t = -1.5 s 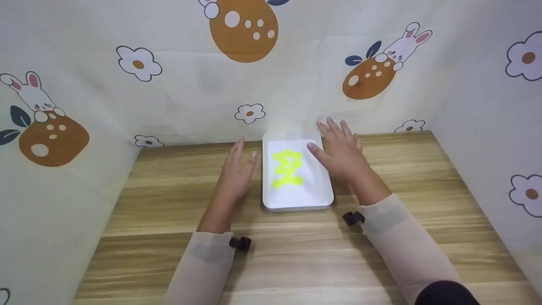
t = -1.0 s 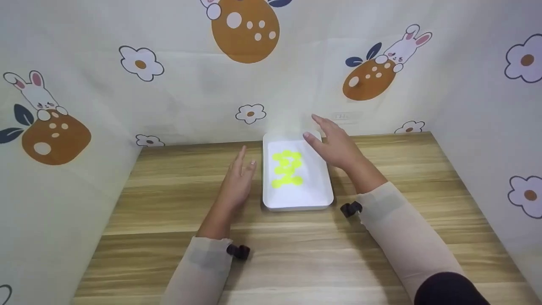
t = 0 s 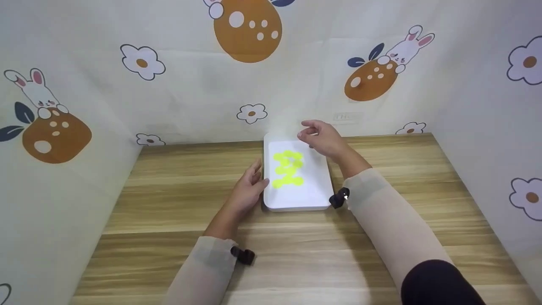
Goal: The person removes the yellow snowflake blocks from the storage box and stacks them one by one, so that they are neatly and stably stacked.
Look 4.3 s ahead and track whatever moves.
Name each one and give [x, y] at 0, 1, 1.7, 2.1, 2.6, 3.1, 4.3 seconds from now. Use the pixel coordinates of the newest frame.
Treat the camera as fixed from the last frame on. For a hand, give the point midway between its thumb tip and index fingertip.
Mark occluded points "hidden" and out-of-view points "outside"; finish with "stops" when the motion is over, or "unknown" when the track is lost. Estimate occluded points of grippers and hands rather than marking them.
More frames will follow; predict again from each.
yellow snowflake block: [298, 156] [298, 156] [298, 156] [298, 156] [297, 156] [297, 153] [304, 137]
right hand: [296, 132] [294, 143] [296, 154] [295, 156] [294, 156] [296, 155] [303, 131]

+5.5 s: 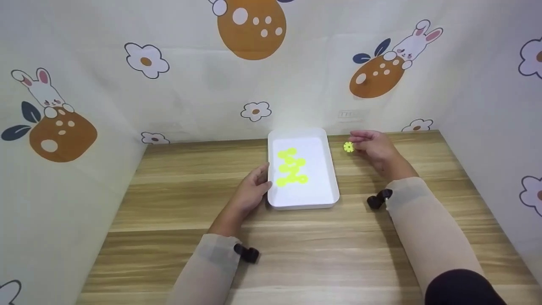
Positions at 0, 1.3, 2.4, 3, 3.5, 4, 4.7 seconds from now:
right hand: [349, 141] [350, 149] [321, 134] [298, 136] [293, 144] [296, 157] [298, 164]

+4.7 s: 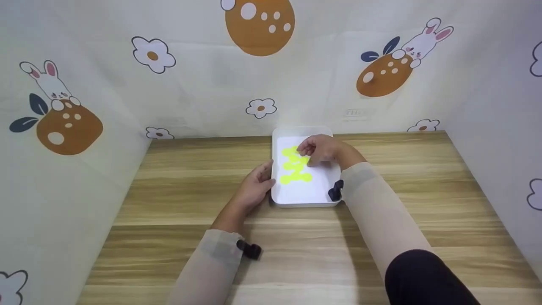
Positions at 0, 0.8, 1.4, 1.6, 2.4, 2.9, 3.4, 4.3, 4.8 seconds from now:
yellow snowflake block: [305, 160] [304, 160] [304, 160] [304, 158] [302, 156] [300, 147] [309, 138] [345, 139] [355, 146]
right hand: [302, 162] [301, 163] [300, 163] [300, 161] [300, 157] [299, 144] [307, 138] [344, 135] [356, 141]

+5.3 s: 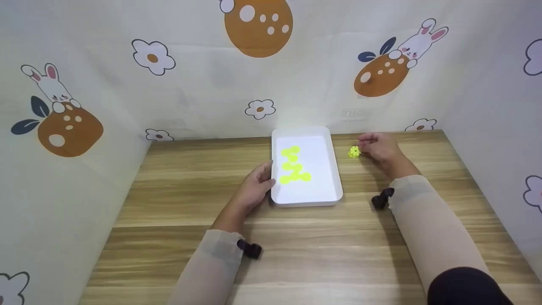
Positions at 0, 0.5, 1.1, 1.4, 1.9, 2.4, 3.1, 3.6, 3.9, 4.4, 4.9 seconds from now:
right hand: [355, 146] [355, 147] [355, 148] [356, 149] [346, 141] [320, 138] [298, 150] [297, 160] [300, 169] [303, 174] [303, 174]

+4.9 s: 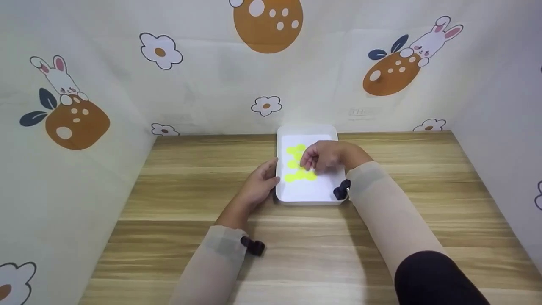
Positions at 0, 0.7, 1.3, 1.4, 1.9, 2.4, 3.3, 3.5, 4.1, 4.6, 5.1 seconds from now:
yellow snowflake block: [312, 175] [312, 175] [310, 174] [309, 174] [307, 170] [307, 169] [304, 150] [307, 146] [329, 138] [351, 139] [362, 148]
right hand: [309, 173] [309, 175] [309, 173] [308, 174] [307, 172] [307, 172] [299, 146] [302, 141] [327, 134] [349, 134] [362, 143]

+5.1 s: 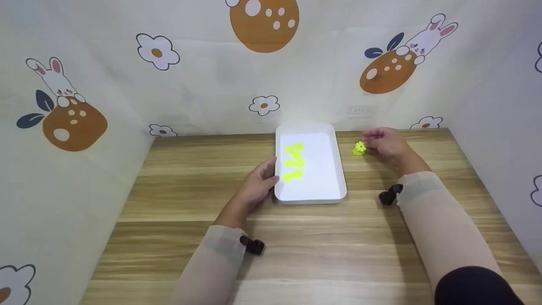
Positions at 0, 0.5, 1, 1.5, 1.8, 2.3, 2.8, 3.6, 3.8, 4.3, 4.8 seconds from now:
right hand: [360, 141] [359, 145] [359, 145] [354, 139] [342, 133] [314, 128] [299, 134] [296, 145] stops

